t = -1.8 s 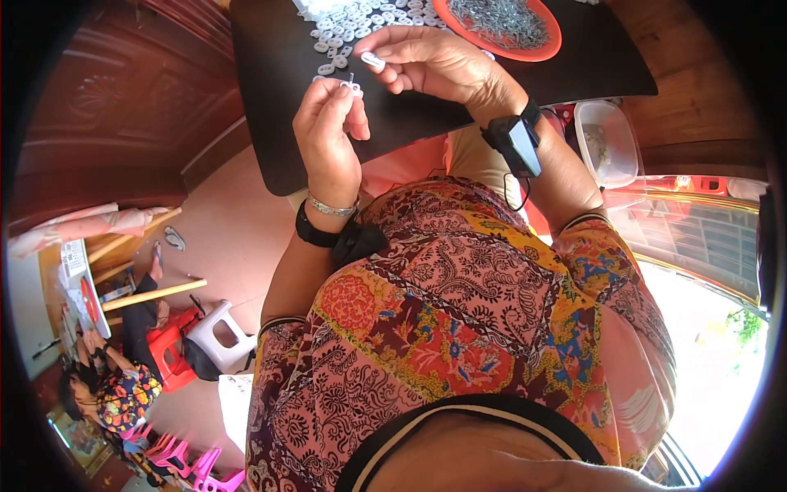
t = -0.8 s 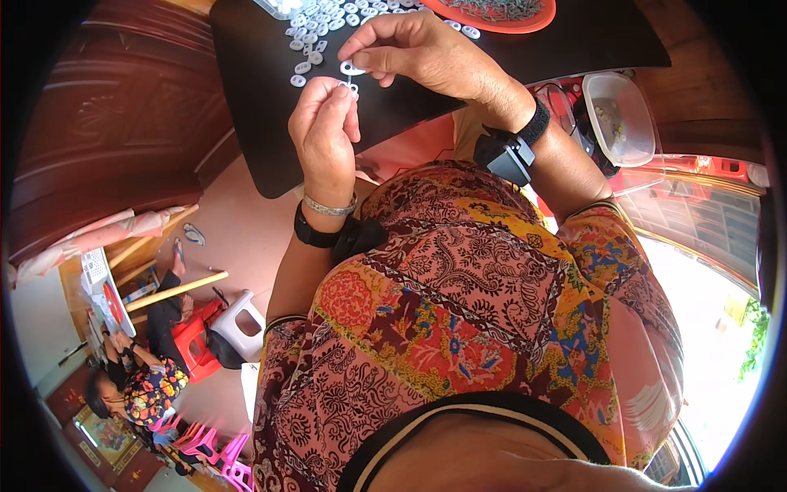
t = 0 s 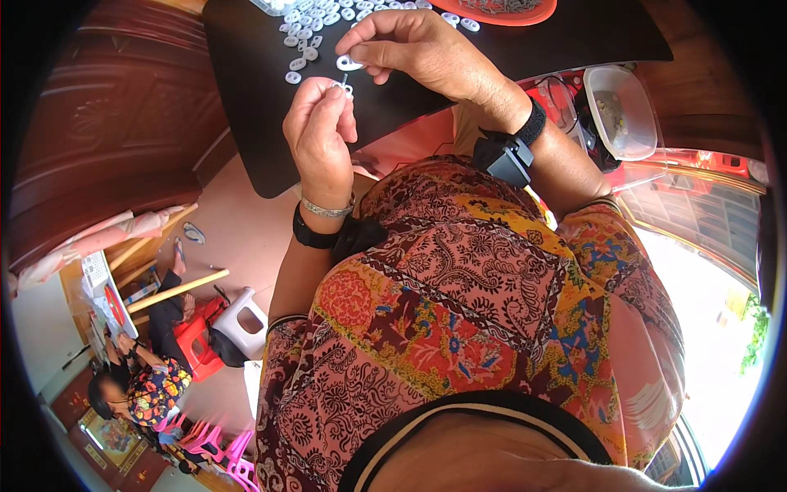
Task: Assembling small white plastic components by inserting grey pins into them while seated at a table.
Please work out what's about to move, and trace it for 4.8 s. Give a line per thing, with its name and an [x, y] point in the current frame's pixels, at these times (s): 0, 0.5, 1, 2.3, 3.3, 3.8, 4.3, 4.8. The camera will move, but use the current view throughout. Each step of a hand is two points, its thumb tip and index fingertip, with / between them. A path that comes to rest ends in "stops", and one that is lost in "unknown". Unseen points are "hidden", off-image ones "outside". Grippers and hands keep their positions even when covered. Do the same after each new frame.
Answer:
white oval plastic shell: [349, 63] [345, 69] [340, 80] [337, 77] [343, 68] [344, 72] [341, 81] [339, 82]
right hand: [349, 54]/[337, 56] [347, 62]/[339, 62] [349, 74]/[336, 67] [350, 81]/[328, 66] [356, 65]/[342, 57] [355, 71]/[342, 61] [356, 81]/[340, 70] [356, 84]/[340, 72]

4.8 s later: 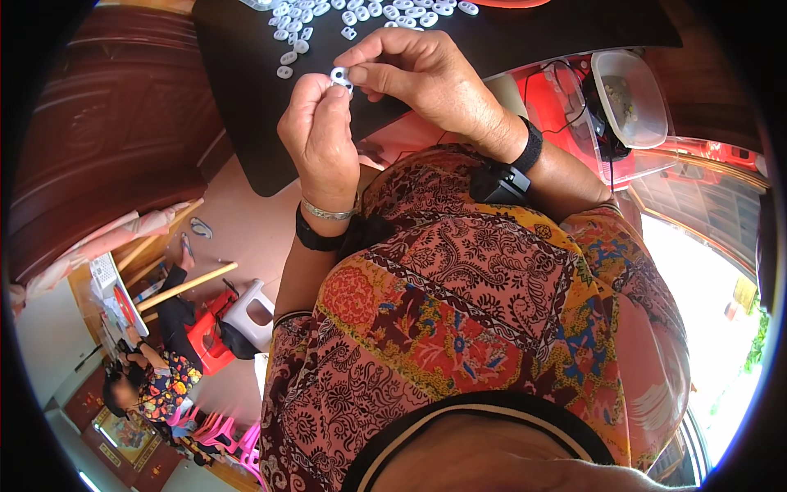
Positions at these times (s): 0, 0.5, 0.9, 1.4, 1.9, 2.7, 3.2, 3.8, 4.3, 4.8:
white plastic two-hole insert: [343, 87] [352, 81] [351, 85] [357, 98] [359, 95] [361, 91] hidden hidden hidden hidden
white oval plastic shell: [341, 76] [351, 72] [357, 71] [361, 85] [358, 76] [360, 78] [353, 90] [355, 71] hidden hidden
left hand: [338, 87]/[343, 98] [338, 78]/[354, 89] [347, 86]/[344, 67] [357, 101]/[347, 80] [340, 78]/[356, 91] [365, 93]/[352, 69] [363, 101]/[354, 80] [358, 78]/[355, 63] [352, 84]/[354, 77] [377, 76]/[377, 80]
right hand: [358, 78]/[341, 66] [358, 92]/[347, 66] [369, 91]/[346, 66] [372, 100]/[343, 73] [370, 98]/[344, 67] [377, 87]/[349, 69] [372, 93]/[346, 74] [369, 70]/[359, 70] outside outside

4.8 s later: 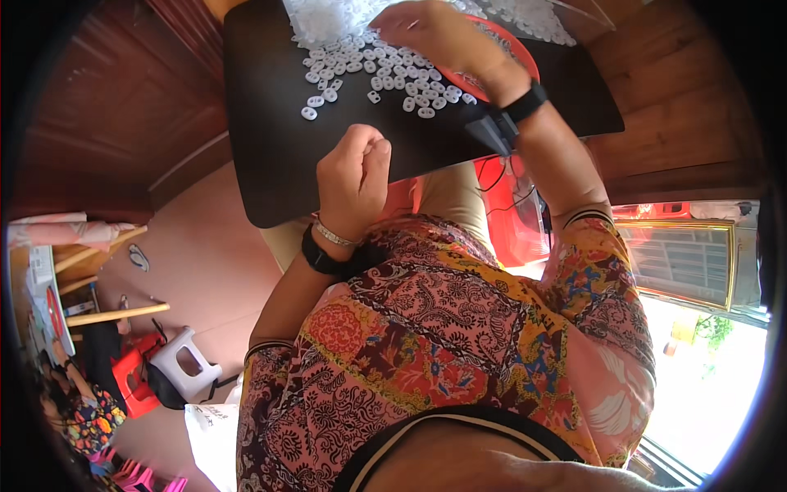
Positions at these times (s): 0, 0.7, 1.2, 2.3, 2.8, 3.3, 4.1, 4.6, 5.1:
white plastic two-hole insert: [336, 84] [343, 84] [368, 132] [379, 141] [385, 138] [380, 131] [380, 135] [381, 131] [354, 123]
left hand: [381, 143]/[379, 146] [392, 141]/[387, 145] [356, 126]/[363, 134] [375, 141]/[376, 150] [379, 139]/[380, 148] [372, 133]/[379, 142] [373, 134]/[377, 147] [374, 131]/[377, 141] [346, 123]/[355, 130]
right hand: [381, 35]/[376, 31] [352, 85]/[356, 77] [365, 125]/[357, 123] [469, 78]/[466, 79] [465, 75]/[463, 68] [461, 65]/[453, 55] [383, 126]/[385, 127] [386, 110]/[386, 111] [383, 76]/[383, 74]

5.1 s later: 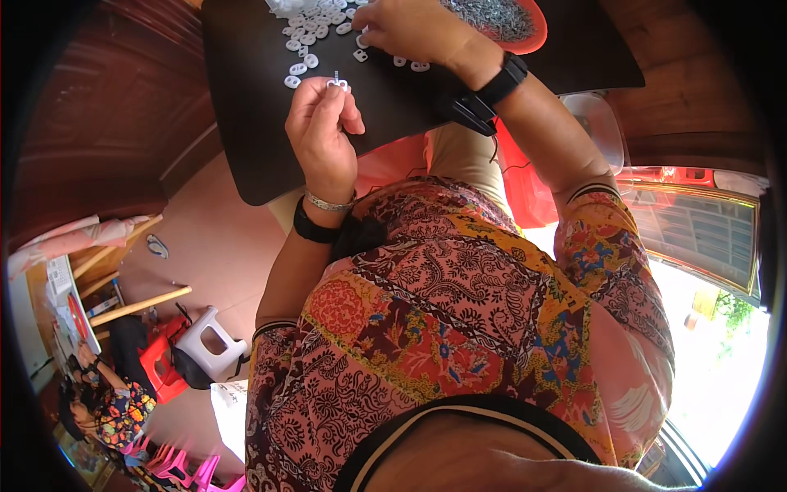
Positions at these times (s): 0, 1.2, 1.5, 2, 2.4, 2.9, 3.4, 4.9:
white plastic two-hole insert: [338, 85] [342, 87] [346, 89] [350, 91] [353, 92] [352, 91] [351, 90] hidden
grey metal pin: [336, 75] [341, 78] [345, 80] [350, 82] [354, 85] hidden hidden hidden
white oval plastic shell: [363, 41] [352, 60] [350, 78] [356, 71] [359, 76] [347, 80] [354, 78] hidden
left hand: [332, 86]/[344, 91] [336, 89]/[346, 95] [339, 91]/[348, 99] [343, 92]/[355, 101] [347, 94]/[356, 101] [341, 88]/[353, 98] [339, 86]/[354, 92] [349, 83]/[362, 99]
right hand: [369, 32]/[370, 29] [357, 49]/[339, 50] [355, 66]/[340, 67] [360, 62]/[346, 62] [362, 68]/[350, 67] [356, 97]/[344, 76] [360, 106]/[349, 69] [366, 106]/[356, 80]

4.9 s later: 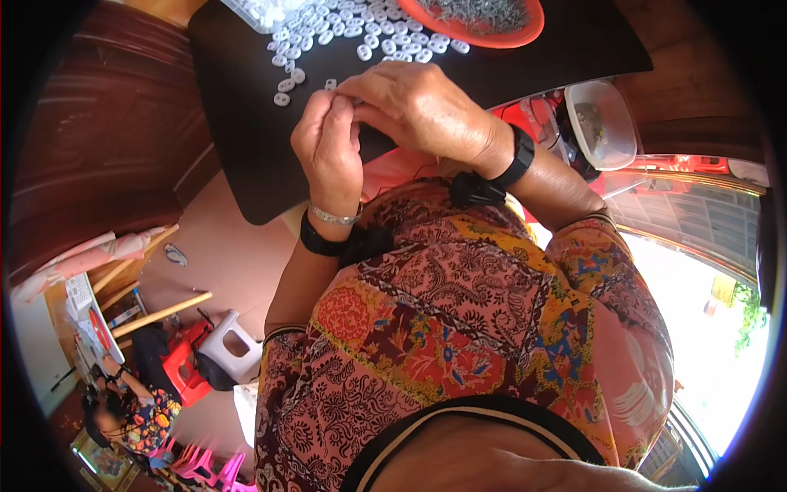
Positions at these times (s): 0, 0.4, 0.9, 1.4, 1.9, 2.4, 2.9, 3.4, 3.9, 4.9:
white plastic two-hole insert: [331, 85] [331, 85] [331, 85] [331, 85] [331, 85] [331, 85] [338, 87] [337, 91] [337, 96] [354, 107]
left hand: [341, 96]/[356, 110] [339, 98]/[357, 110] [347, 94]/[363, 105] [355, 101]/[370, 109] [359, 101]/[371, 111] [325, 110]/[342, 115] [333, 107]/[349, 111] [318, 105]/[349, 104] [327, 101]/[345, 104] [344, 109]/[358, 113]

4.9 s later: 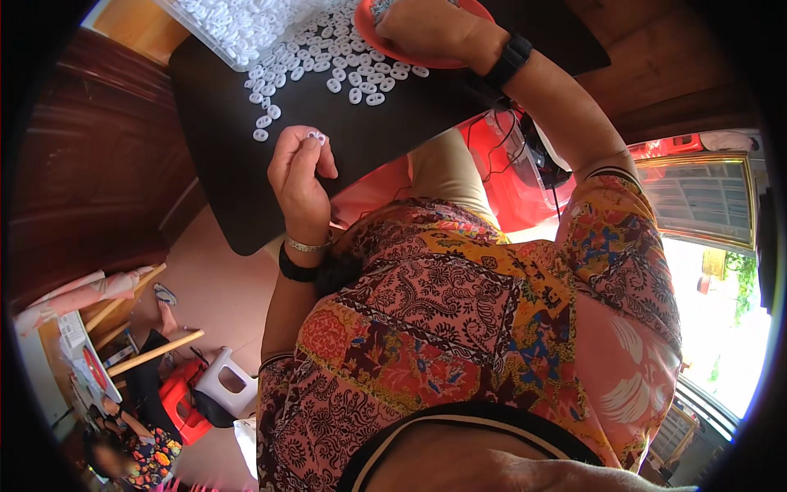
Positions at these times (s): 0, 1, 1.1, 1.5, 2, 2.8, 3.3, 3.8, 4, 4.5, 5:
white plastic two-hole insert: [316, 137] [301, 134] [302, 135] [300, 130] [292, 135] [280, 142] [289, 143] [285, 144] [282, 145] [281, 147] [283, 138]
white oval plastic shell: hidden hidden hidden hidden hidden hidden hidden [297, 92] [300, 119] [302, 124] [289, 110]
left hand: [310, 139]/[323, 142] [301, 133]/[317, 135] [302, 132]/[318, 136] [302, 128]/[313, 139] [301, 125]/[317, 135] [281, 138]/[297, 135] [292, 138]/[308, 137] [284, 141]/[301, 138] [280, 142]/[297, 140] [276, 144]/[290, 139] [283, 135]/[298, 136]
right hand: [397, 36]/[400, 34] [305, 116]/[313, 125] [305, 117]/[315, 127] [303, 116]/[311, 121] [304, 120]/[315, 114] [274, 85]/[272, 81] [295, 102]/[294, 86] [303, 95]/[300, 85] [315, 94]/[306, 85] [311, 120]/[302, 111] [295, 102]/[291, 104]

